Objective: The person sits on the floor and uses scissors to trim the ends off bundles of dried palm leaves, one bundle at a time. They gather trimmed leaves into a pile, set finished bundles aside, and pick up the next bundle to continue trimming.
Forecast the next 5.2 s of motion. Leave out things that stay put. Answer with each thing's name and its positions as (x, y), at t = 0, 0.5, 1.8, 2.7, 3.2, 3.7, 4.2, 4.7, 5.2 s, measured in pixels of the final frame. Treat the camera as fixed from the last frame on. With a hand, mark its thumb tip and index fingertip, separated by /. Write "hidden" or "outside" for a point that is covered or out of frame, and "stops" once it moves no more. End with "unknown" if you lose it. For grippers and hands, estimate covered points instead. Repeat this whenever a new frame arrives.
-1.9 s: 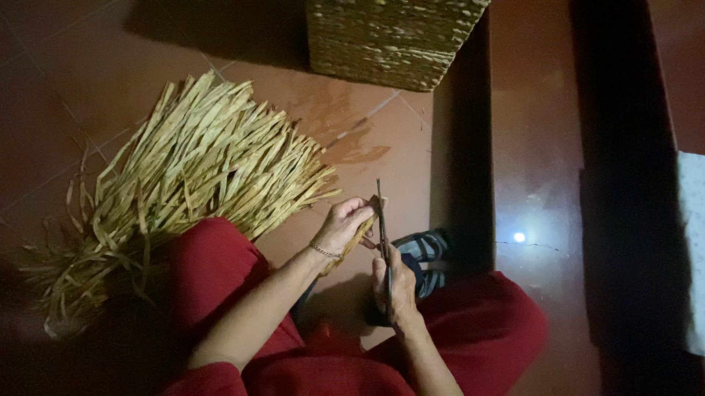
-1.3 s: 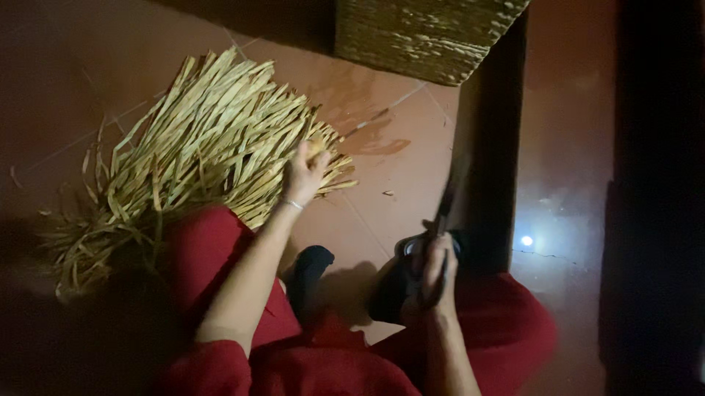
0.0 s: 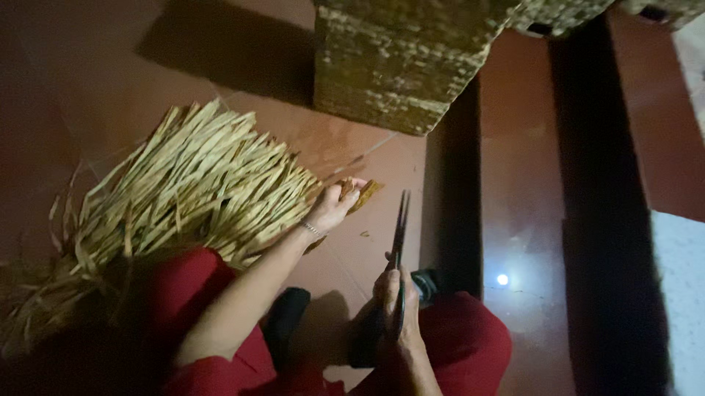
large black scissors: (397, 260) (391, 226) (379, 229) (374, 235) (368, 232) (369, 239) (398, 223) (415, 236) (412, 237)
small bundle of dried palm leaves: (342, 200) (343, 197) (334, 209) (327, 199) (322, 201) (325, 212) (320, 214) (279, 226) (278, 260)
left hand: (356, 193)/(360, 188) (370, 189)/(357, 201) (358, 204)/(369, 201) (348, 192)/(348, 197) (345, 188)/(331, 204) (349, 203)/(333, 219) (347, 202)/(345, 212) (305, 227)/(301, 227) (308, 257)/(308, 250)
right hand: (394, 268)/(388, 256) (389, 248)/(388, 222) (371, 252)/(385, 224) (368, 259)/(379, 228) (363, 253)/(370, 231) (371, 256)/(361, 241) (405, 231)/(383, 223) (429, 236)/(398, 230) (419, 238)/(403, 229)

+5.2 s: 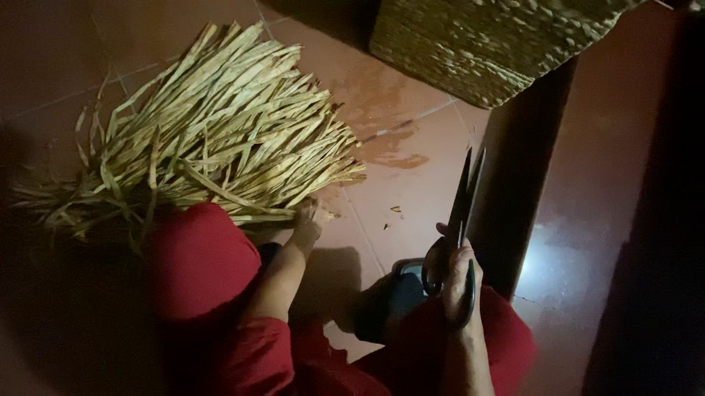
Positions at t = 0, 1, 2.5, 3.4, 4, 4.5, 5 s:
large black scissors: (456, 236) (426, 226) (489, 255) (455, 233) (434, 233) (430, 236) (501, 256)
small bundle of dried palm leaves: (300, 213) (374, 181) (292, 186) (383, 178) (399, 197) (394, 203) (306, 167)
left hand: (331, 217)/(332, 209) (407, 182)/(380, 188) (319, 180)/(309, 184) (413, 173)/(406, 173) (419, 191)/(410, 196) (417, 198)/(408, 204) (348, 135)/(340, 140)
right hand: (466, 243)/(446, 222) (425, 249)/(422, 223) (504, 258)/(472, 269) (455, 244)/(445, 221) (422, 251)/(439, 226) (421, 253)/(430, 237) (522, 270)/(470, 259)

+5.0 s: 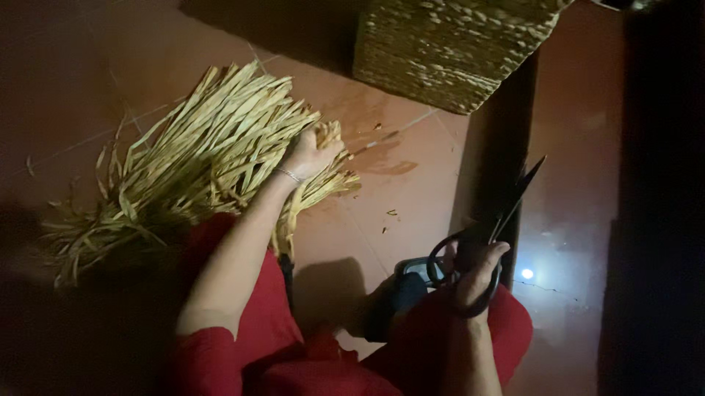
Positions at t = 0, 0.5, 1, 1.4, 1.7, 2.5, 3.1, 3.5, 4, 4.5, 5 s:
large black scissors: (489, 235) (471, 243) (446, 227) (436, 221) (438, 226) (420, 229) (440, 227) (455, 235) (452, 247) (456, 249) (426, 221)
small bundle of dried palm leaves: (303, 176) (302, 203) (337, 185) (373, 197) (375, 210) (377, 205) (356, 200) (291, 190) (304, 202) (307, 197) (364, 189)
left hand: (339, 144)/(332, 149) (322, 196)/(319, 196) (354, 176)/(343, 180) (401, 190)/(388, 197) (406, 205)/(394, 211) (406, 189)/(402, 194) (385, 173)/(371, 184) (316, 149)/(307, 153) (319, 181)/(317, 188) (328, 180)/(317, 179) (396, 159)/(382, 168)
right hand: (509, 245)/(462, 243) (484, 247)/(457, 239) (453, 237)/(430, 230) (440, 231)/(429, 217) (441, 234)/(428, 222) (423, 243)/(414, 225) (444, 235)/(426, 226) (464, 241)/(433, 235) (459, 253)/(435, 246) (451, 253)/(432, 247) (431, 228)/(418, 217)

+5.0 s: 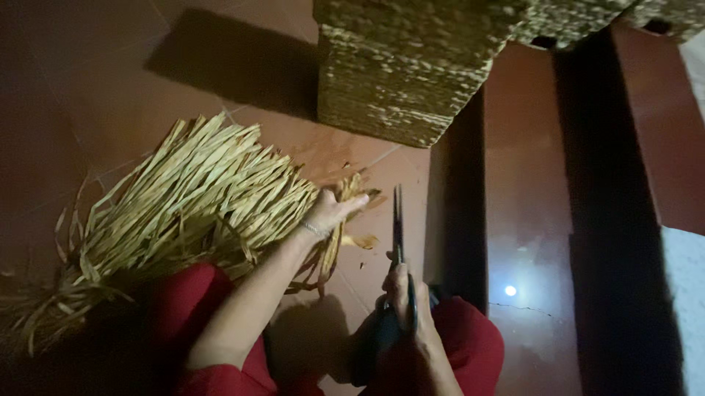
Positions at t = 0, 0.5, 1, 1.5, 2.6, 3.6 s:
large black scissors: (399, 255) (395, 267) (413, 262) (459, 285) (448, 276) (438, 284)
small bundle of dried palm leaves: (336, 229) (347, 246) (341, 242) (321, 265) (372, 247) (374, 254)
left hand: (364, 197)/(352, 207) (378, 220)/(378, 216) (368, 212)/(359, 230) (356, 238)/(358, 231) (407, 230)/(403, 214) (420, 232)/(411, 235)
right hand: (404, 262)/(391, 252) (396, 276)/(387, 261) (421, 264)/(394, 258) (479, 289)/(437, 275) (448, 282)/(435, 263) (429, 287)/(418, 269)

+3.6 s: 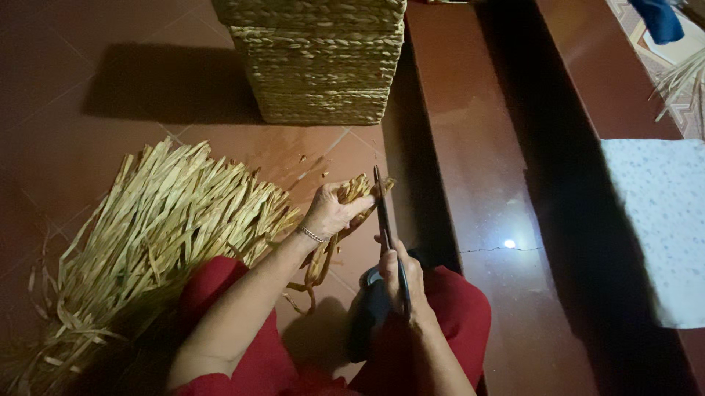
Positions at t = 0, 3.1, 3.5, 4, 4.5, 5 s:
large black scissors: (388, 240) (497, 251) stops
small bundle of dried palm leaves: (333, 231) (253, 108) (303, 188) (351, 209) stops
left hand: (370, 199)/(363, 204) (54, 1)/outside (181, 140)/(123, 152) (373, 226)/(379, 155) (367, 222)/(377, 187) (380, 205)/(385, 207)
right hand: (391, 249)/(381, 236) (395, 213)/(397, 198) (419, 202)/(411, 190) (370, 208)/(371, 195) (403, 196)/(400, 189) (404, 197)/(391, 159)

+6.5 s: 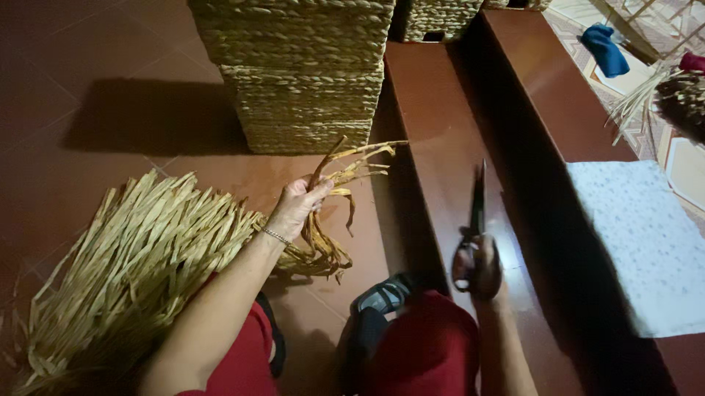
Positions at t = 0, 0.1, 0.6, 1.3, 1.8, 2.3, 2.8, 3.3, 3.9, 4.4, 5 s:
large black scissors: (477, 233) (443, 236) (385, 236) (395, 232) (409, 246) (394, 239) (382, 256) (387, 244) (371, 287) (365, 272) (386, 267)
small bundle of dried palm leaves: (313, 222) (313, 220) (315, 222) (315, 227) (308, 226) (308, 227) (300, 222) (302, 224) (282, 205) (279, 212) (273, 215)
left hand: (329, 184)/(329, 188) (328, 181)/(327, 187) (331, 184)/(331, 191) (334, 194)/(332, 200) (324, 190)/(321, 197) (322, 199)/(324, 197) (305, 186)/(307, 186) (311, 195)/(314, 196) (279, 166)/(287, 171) (274, 174)/(280, 179) (268, 177)/(276, 180)
right hand: (481, 238)/(460, 238) (457, 242)/(429, 250) (384, 249)/(379, 240) (399, 240)/(387, 228) (415, 250)/(395, 253) (402, 247)/(381, 242) (400, 256)/(372, 252) (396, 246)/(372, 247) (392, 282)/(354, 276) (386, 267)/(345, 268) (396, 267)/(368, 264)

